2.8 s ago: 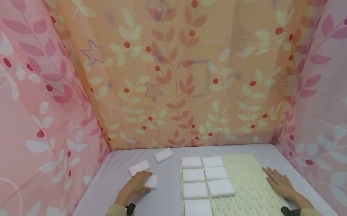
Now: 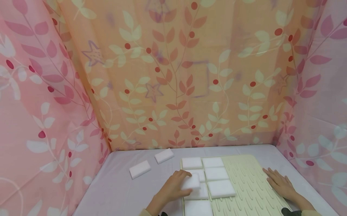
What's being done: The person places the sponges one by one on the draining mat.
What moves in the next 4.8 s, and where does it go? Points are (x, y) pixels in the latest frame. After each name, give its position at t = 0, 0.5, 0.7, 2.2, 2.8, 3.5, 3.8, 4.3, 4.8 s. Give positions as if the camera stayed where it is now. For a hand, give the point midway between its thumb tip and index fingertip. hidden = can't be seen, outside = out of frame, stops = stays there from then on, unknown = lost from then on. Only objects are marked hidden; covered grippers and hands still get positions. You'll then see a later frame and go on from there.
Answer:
white rectangular sponge: (190, 182) (199, 186) (206, 189) (230, 207) (230, 207) (227, 206) stops
left hand: (192, 185) (202, 189) (208, 191) (235, 210) (235, 209) (228, 203) (218, 197) (201, 185) (184, 179)

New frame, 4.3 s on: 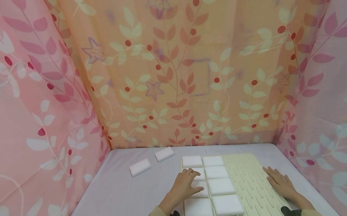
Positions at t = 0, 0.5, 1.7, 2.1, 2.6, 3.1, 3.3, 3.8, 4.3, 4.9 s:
white rectangular sponge: (140, 167) (140, 167) (140, 167) (140, 167) (141, 166) (141, 166) (142, 166) (147, 166) (155, 165) (166, 164)
left hand: (202, 183) (185, 178) (156, 175) (146, 170) (139, 168) (138, 168) (138, 169) (144, 169) (153, 168) (164, 168)

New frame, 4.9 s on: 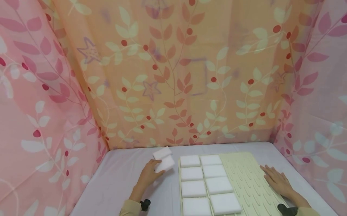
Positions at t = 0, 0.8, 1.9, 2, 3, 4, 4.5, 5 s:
white rectangular sponge: (164, 164) (182, 164) (206, 163) (208, 163) (227, 166) (238, 167) (241, 165) (240, 169)
left hand: (162, 168) (180, 167) (203, 166) (204, 166) (225, 168) (235, 170) (238, 168) (237, 171)

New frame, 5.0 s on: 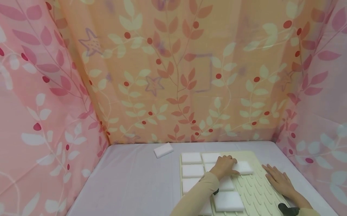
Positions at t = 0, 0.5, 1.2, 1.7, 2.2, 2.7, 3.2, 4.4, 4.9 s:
left hand: (239, 170) (241, 167) (231, 163) (221, 159) (209, 155) (198, 152) (186, 150) (165, 152) (160, 153)

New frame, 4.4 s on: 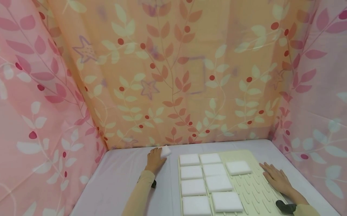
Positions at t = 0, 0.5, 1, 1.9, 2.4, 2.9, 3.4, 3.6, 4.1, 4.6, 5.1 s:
white rectangular sponge: (163, 152) (162, 152) (162, 153) (171, 148) (180, 148) (192, 150) (204, 152) (208, 154) (218, 158) (227, 160) (236, 165)
left hand: (162, 154) (158, 155) (158, 155) (167, 151) (177, 150) (189, 151) (200, 155) (204, 157) (214, 160) (223, 162) (233, 168)

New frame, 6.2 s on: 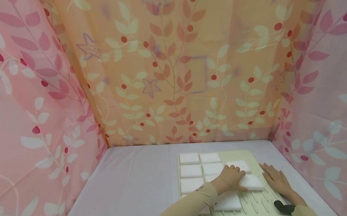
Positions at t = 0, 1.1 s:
left hand: (246, 184) (241, 178)

